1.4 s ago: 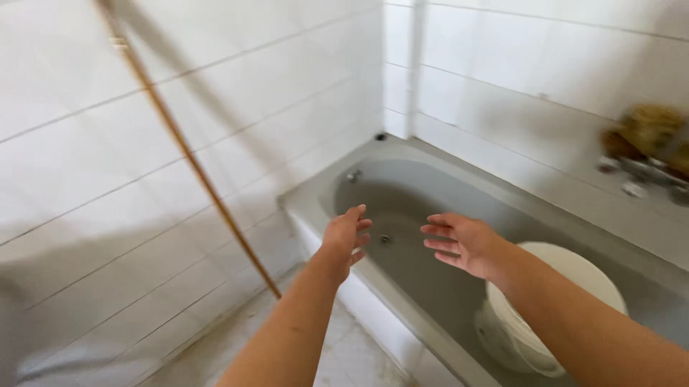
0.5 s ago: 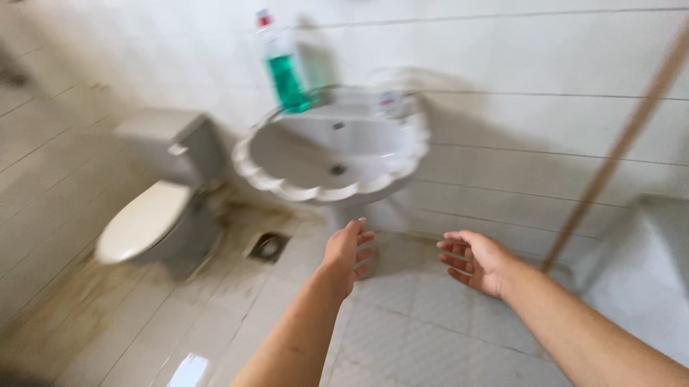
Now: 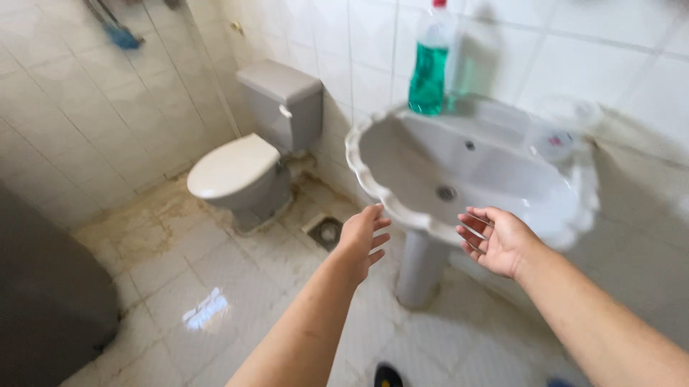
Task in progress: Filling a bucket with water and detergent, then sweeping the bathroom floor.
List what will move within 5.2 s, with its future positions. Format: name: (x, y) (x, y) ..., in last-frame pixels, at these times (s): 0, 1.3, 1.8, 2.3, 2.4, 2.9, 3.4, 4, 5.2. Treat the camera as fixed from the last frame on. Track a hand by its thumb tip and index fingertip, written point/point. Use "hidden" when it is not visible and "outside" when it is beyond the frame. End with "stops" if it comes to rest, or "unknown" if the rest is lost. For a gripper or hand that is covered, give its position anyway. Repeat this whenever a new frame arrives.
green detergent bottle with red cap: (432, 62) (432, 62) (425, 70) (424, 66) (423, 67) (433, 77) (431, 75) (436, 75) outside
left hand: (379, 207)/(383, 215) (405, 62)/(396, 59) (446, 49)/(445, 45) (447, 44)/(444, 45) (447, 45)/(443, 45) (432, 82)/(430, 79) (427, 94)/(432, 84) (430, 90)/(437, 84) outside
right hand: (478, 212)/(470, 211) (440, 49)/(441, 52) (441, 36)/(444, 39) (439, 28)/(440, 33) (439, 29)/(440, 34) (434, 76)/(453, 81) (421, 78)/(435, 82) (431, 76)/(440, 80) outside

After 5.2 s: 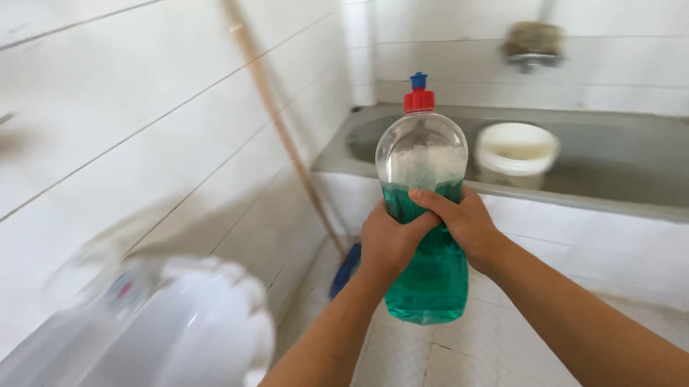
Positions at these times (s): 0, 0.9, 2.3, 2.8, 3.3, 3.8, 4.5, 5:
green detergent bottle with red cap: (424, 210) (581, 164) (516, 121) (514, 131) (508, 144) (508, 148) (522, 152) (517, 142)
left hand: (437, 212)/(416, 203) (614, 142)/(585, 150) (525, 94)/(509, 111) (521, 105)/(508, 123) (515, 118)/(503, 137) (515, 121)/(503, 140) (529, 122)/(515, 142) (522, 116)/(510, 136)
right hand: (418, 192)/(415, 190) (597, 126)/(584, 144) (517, 88)/(513, 111) (515, 98)/(506, 118) (508, 111)/(503, 133) (507, 116)/(500, 139) (522, 119)/(520, 141) (514, 109)/(510, 130)

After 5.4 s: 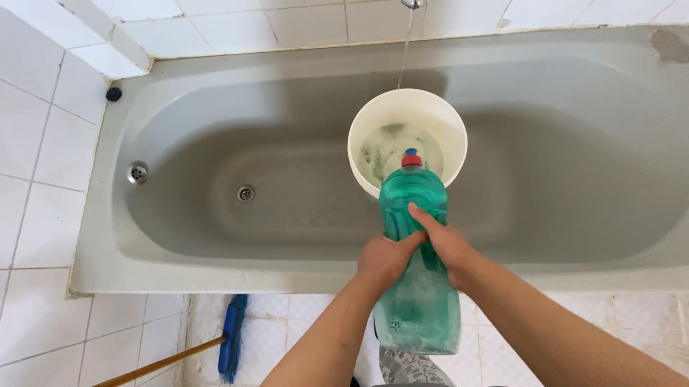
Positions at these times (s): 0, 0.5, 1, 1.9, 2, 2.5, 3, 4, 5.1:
green detergent bottle with red cap: (417, 252) (401, 249) (309, 287) outside outside outside outside outside outside
left hand: (425, 235)/(406, 246) (411, 262)/(382, 234) (322, 313)/(297, 282) outside outside outside outside unknown
right hand: (413, 208)/(405, 227) (403, 223)/(407, 220) (291, 277)/(307, 252) outside outside outside unknown

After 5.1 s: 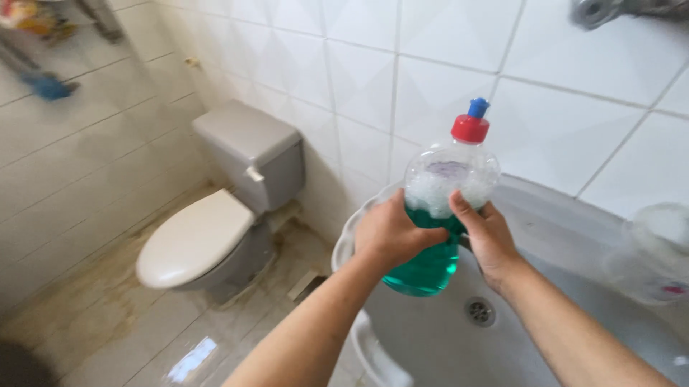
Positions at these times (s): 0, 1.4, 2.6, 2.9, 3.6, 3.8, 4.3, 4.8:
green detergent bottle with red cap: (441, 206) (460, 96) (441, 83) (436, 68) (435, 69) (435, 68) (422, 73) (422, 73)
left hand: (443, 237)/(412, 202) (468, 133)/(454, 112) (469, 105)/(465, 63) (470, 90)/(491, 38) (473, 86)/(492, 41) (471, 85)/(488, 39) (460, 112)/(468, 57) (447, 145)/(445, 139)
right hand: (457, 195)/(448, 192) (474, 107)/(499, 106) (488, 74)/(501, 76) (490, 52)/(499, 51) (494, 49)/(497, 49) (492, 53)/(498, 51) (489, 106)/(516, 104) (498, 169)/(488, 181)

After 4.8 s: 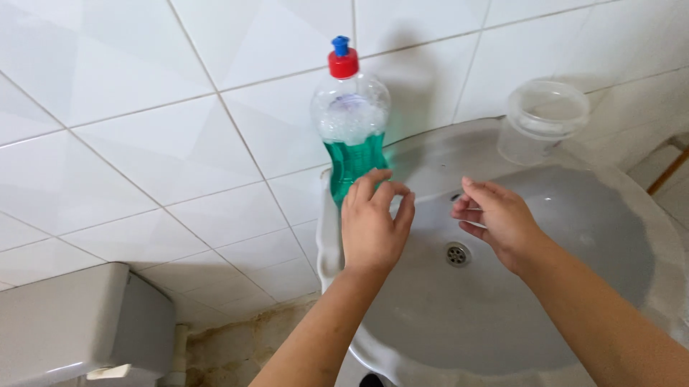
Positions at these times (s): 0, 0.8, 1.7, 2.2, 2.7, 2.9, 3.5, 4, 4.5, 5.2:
blue broom with wooden handle: (668, 172) (668, 172) (668, 172) (668, 172) (668, 172) (668, 172) (668, 172) (668, 172) (668, 172) outside
left hand: (409, 199)/(401, 194) outside unknown
right hand: (465, 182)/(462, 199) outside unknown

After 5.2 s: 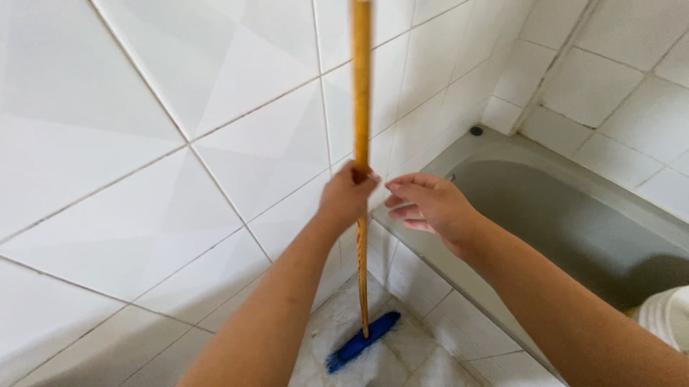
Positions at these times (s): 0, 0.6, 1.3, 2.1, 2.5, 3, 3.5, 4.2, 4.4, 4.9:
blue broom with wooden handle: (362, 183) (426, 267) outside outside outside outside outside outside outside outside
left hand: (377, 177)/(365, 175) (419, 308)/(421, 300) outside outside outside outside outside outside outside outside
right hand: (396, 185)/(387, 190) (324, 270)/(325, 259) outside outside outside outside outside unknown

